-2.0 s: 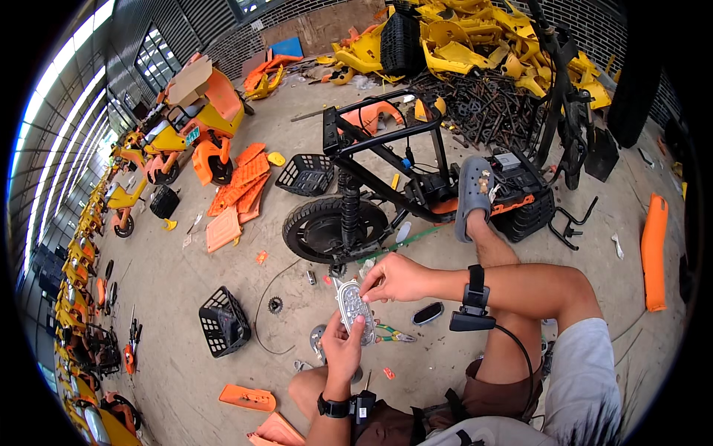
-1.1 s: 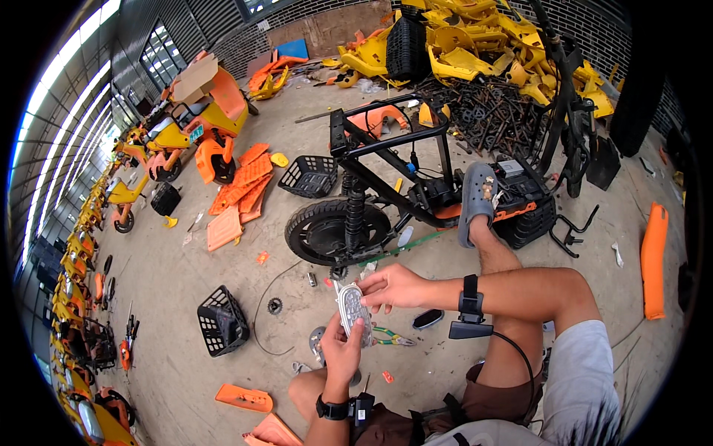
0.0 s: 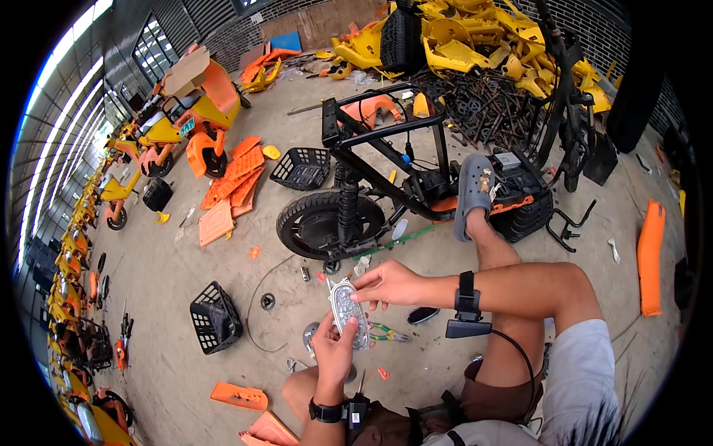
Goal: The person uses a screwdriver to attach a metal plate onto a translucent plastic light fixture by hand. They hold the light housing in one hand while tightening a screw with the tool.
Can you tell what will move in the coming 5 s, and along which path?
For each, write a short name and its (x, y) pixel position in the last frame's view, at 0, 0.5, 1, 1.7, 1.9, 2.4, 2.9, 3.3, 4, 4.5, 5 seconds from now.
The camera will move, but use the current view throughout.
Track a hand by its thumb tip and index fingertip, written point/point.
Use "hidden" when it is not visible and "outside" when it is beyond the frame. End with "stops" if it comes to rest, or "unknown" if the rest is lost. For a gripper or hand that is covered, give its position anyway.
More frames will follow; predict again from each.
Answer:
silver oval light fixture: (349, 313) (349, 313) (349, 313) (348, 314) (348, 314) (338, 316) (316, 327) (306, 335) (312, 335) (324, 327) (346, 314)
left hand: (352, 319)/(350, 306) (353, 319)/(350, 305) (352, 317)/(352, 303) (352, 316)/(352, 304) (350, 316)/(351, 302) (337, 314)/(341, 304) (313, 324)/(316, 313) (299, 336)/(301, 325) (304, 336)/(307, 327) (323, 327)/(326, 317) (350, 317)/(353, 307)
right hand: (352, 297)/(349, 291) (353, 299)/(350, 292) (353, 295)/(352, 290) (352, 296)/(351, 291) (352, 288)/(351, 291) (360, 274)/(357, 279) (431, 314)/(430, 318) (443, 345)/(446, 345) (437, 345)/(440, 344) (439, 334)/(441, 337) (356, 255)/(356, 250)

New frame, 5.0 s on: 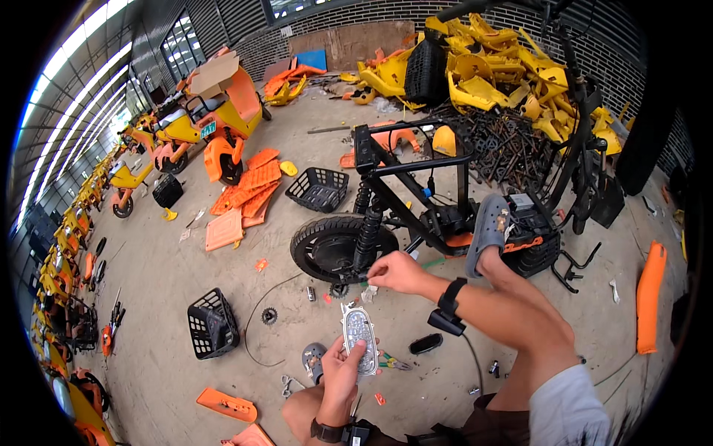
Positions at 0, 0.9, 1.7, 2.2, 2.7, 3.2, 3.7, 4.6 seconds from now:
silver oval light fixture: (359, 339) (383, 346) (372, 351) stops
left hand: (362, 342)/(365, 332) (388, 351)/(387, 339) (377, 352)/(378, 341) (374, 348)/(376, 338) stops
right hand: (372, 283)/(372, 277) (388, 332)/(387, 326) (368, 337)/(369, 319) (364, 332)/(364, 318) (361, 331)/(364, 318) (361, 334)/(363, 317) (358, 328)/(363, 320) (360, 325)/(361, 317)

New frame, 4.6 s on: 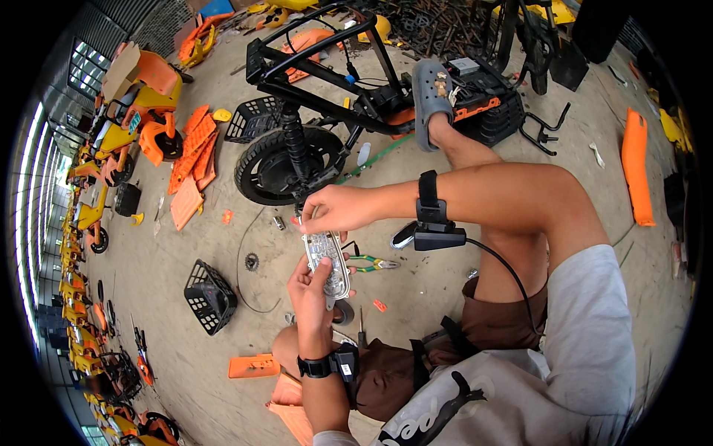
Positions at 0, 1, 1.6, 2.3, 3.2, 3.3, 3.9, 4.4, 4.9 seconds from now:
silver oval light fixture: (326, 260) (325, 261) (323, 260) (328, 259) (343, 236) (338, 235) (280, 290) (265, 314) (261, 328)
left hand: (325, 258)/(330, 247) (322, 260)/(329, 247) (319, 258)/(327, 247) (329, 261)/(333, 247) (343, 238)/(343, 223) (335, 239)/(335, 223) (278, 290)/(281, 277) (255, 319)/(265, 302) (256, 337)/(268, 322)
right hand: (306, 237)/(308, 228) (324, 242)/(301, 228) (323, 240)/(295, 223) (332, 242)/(296, 218) (344, 219)/(319, 200) (339, 218)/(320, 202) (314, 229)/(307, 239) (380, 340)/(377, 338) (368, 345)/(370, 344)

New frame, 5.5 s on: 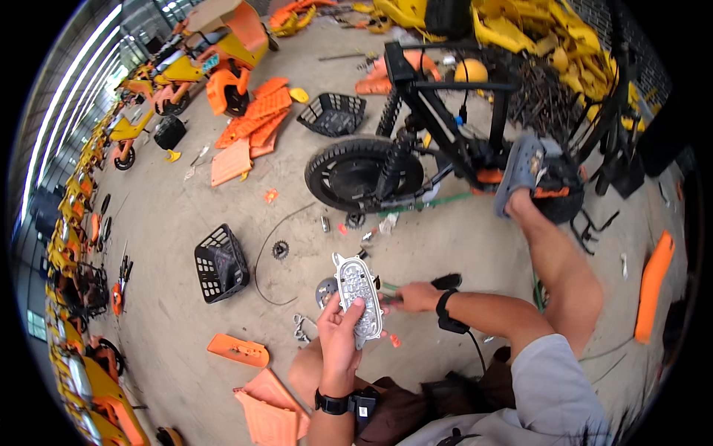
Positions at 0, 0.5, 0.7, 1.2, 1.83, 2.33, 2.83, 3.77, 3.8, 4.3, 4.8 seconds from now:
silver oval light fixture: (359, 298) (399, 280) (395, 281) (392, 280) (394, 280) (395, 283) (396, 284) (395, 285) (395, 284) (391, 284) (389, 284)
black and red screwdriver: (399, 300) (484, 175) (481, 196) (496, 207) (487, 218) (488, 216) (486, 219) (487, 224) (487, 224) (490, 225) (487, 217)
left hand: (360, 299)/(363, 283) (401, 281)/(398, 264) (399, 282)/(394, 265) (397, 280)/(395, 266) (397, 281)/(395, 267) (395, 281)/(397, 267) (396, 281)/(399, 268) (394, 282)/(398, 269) (394, 281)/(398, 269) (388, 282)/(396, 268) (383, 280)/(393, 267)
right hand: (394, 309)/(404, 302) (471, 171)/(457, 163) (470, 193)/(454, 174) (464, 219)/(453, 204) (450, 237)/(441, 222) (451, 233)/(441, 218) (449, 235)/(441, 221) (448, 240)/(441, 226) (448, 240)/(440, 226) (453, 238)/(441, 228) (461, 222)/(444, 217)

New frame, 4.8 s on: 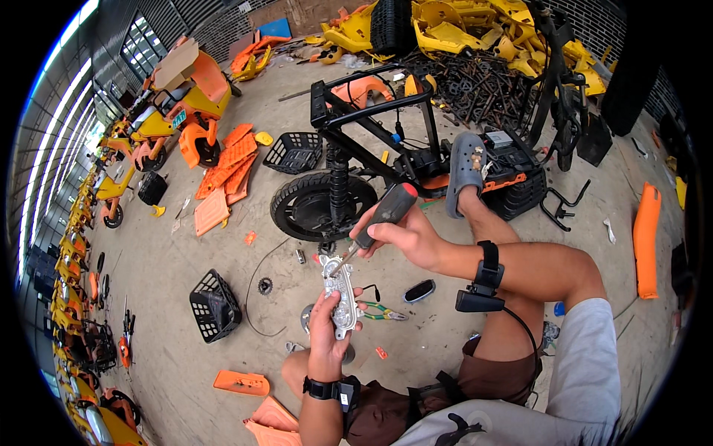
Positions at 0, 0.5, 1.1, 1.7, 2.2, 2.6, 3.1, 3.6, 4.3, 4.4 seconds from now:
black and red screwdriver: (380, 222) (382, 218) (386, 214) (385, 216) (384, 222) (383, 238) (388, 221) (381, 235) (376, 241) (376, 240)
right hand: (372, 231)/(359, 229) (384, 214)/(367, 218) (387, 208)/(371, 213) (385, 210)/(371, 215) (383, 228)/(368, 226) (383, 257)/(367, 247) (370, 236)/(366, 220) (365, 259)/(365, 240) (362, 263)/(362, 246) (362, 262)/(362, 248)

